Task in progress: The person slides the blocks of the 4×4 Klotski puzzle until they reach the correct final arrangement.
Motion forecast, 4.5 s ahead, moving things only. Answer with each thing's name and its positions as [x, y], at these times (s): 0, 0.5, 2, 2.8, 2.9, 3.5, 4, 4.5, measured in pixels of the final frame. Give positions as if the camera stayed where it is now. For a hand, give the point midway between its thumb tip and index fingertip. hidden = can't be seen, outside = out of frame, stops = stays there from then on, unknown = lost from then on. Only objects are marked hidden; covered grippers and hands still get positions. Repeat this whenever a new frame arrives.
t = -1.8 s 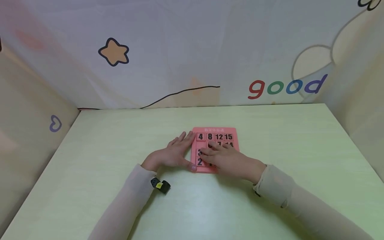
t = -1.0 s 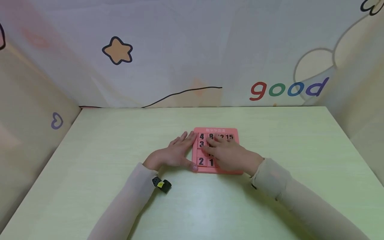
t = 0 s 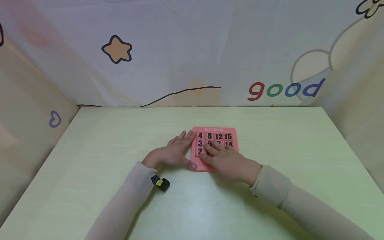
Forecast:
pink number 1 tile: [210, 161] [210, 161] [200, 160] stops
pink number 5 tile: hidden hidden [218, 161] [210, 161] stops
pink number 9 tile: hidden hidden [229, 161] [226, 160] [226, 161] [220, 161] stops
pink number 13 tile: [229, 152] [229, 152] [229, 152] [229, 152] [229, 152] [229, 152] [229, 153] [230, 161]
right hand: [207, 160] [215, 166] [226, 169] [230, 169] [233, 169] [228, 169] [231, 162] [234, 169]

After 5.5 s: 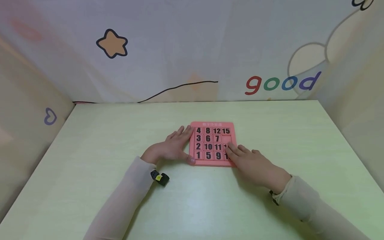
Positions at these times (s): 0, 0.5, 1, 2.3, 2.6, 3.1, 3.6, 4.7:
pink number 15 tile: [226, 131] [226, 131] [227, 139] stops
pink number 12 tile: [217, 131] [217, 131] [217, 131] [225, 131] hidden hidden hidden hidden
pink number 8 tile: [208, 131] [208, 131] [208, 131] [208, 131] [208, 131] [211, 131] [217, 131] hidden
pink number 4 tile: [199, 131] [199, 131] [199, 131] [199, 131] [199, 131] [199, 131] [199, 131] [207, 131]
right hand: [231, 155] [227, 140] [227, 147] [230, 137] [222, 135] [215, 137] [220, 136] [214, 137]

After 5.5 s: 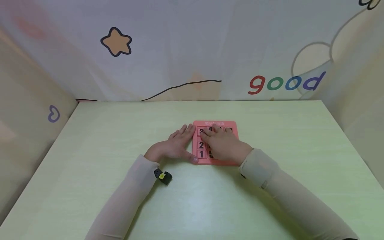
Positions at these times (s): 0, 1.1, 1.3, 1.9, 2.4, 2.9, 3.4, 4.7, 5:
pink number 2 tile: [202, 145] [202, 140] [201, 137] stops
pink number 1 tile: [202, 154] [202, 154] [202, 154] [202, 154] [202, 153] [202, 145] stops
pink number 5 tile: [212, 155] [212, 155] [212, 155] hidden hidden hidden [211, 153] [202, 152] [202, 152]
right hand: [206, 140] [205, 150] [205, 147] [208, 156] [209, 159] [206, 152] [214, 158] [216, 160] [223, 161]

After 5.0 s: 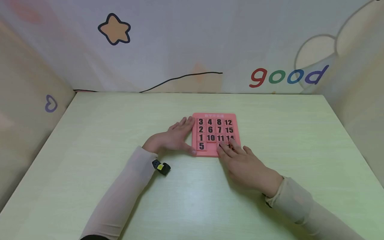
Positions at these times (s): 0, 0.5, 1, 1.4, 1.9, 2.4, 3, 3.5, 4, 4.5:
pink number 9 tile: [220, 147] [217, 147] [211, 147] stops
pink number 13 tile: [231, 147] [231, 147] [231, 147] [231, 147] [222, 146] stops
pink number 15 tile: [229, 130] [229, 130] [229, 130] [229, 130] [229, 130] [229, 130] [229, 130] [229, 130] [230, 133] [230, 138]
right hand: [223, 154] [218, 155] [215, 155] [222, 156] [212, 154] [216, 151] [218, 159] [218, 143] [215, 143] [217, 153]

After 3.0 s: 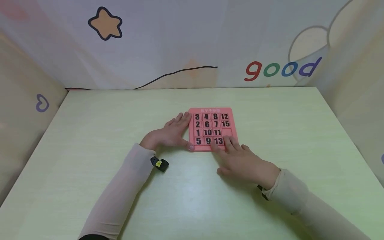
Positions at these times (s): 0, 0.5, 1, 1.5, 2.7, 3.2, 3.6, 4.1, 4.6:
pink number 15 tile: [226, 124] [225, 125] [226, 127] [226, 133] hidden hidden hidden hidden hidden
pink number 12 tile: [224, 116] [224, 116] [224, 116] [224, 116] [225, 125] hidden hidden hidden hidden
pink number 8 tile: [215, 117] [215, 117] [215, 117] [215, 117] [215, 117] [215, 117] [220, 117] [224, 116] [224, 116]
right hand: [215, 154] [214, 138] [212, 138] [213, 148] [212, 138] [209, 127] [213, 126] [217, 126] [201, 126]

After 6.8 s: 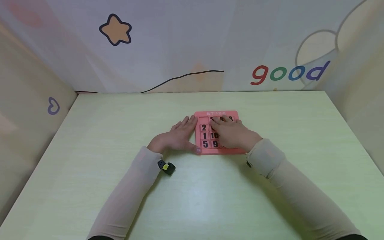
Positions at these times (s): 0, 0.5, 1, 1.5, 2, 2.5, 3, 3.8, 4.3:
right hand: [214, 128] [212, 131] [205, 135] [204, 128] [208, 140] unknown

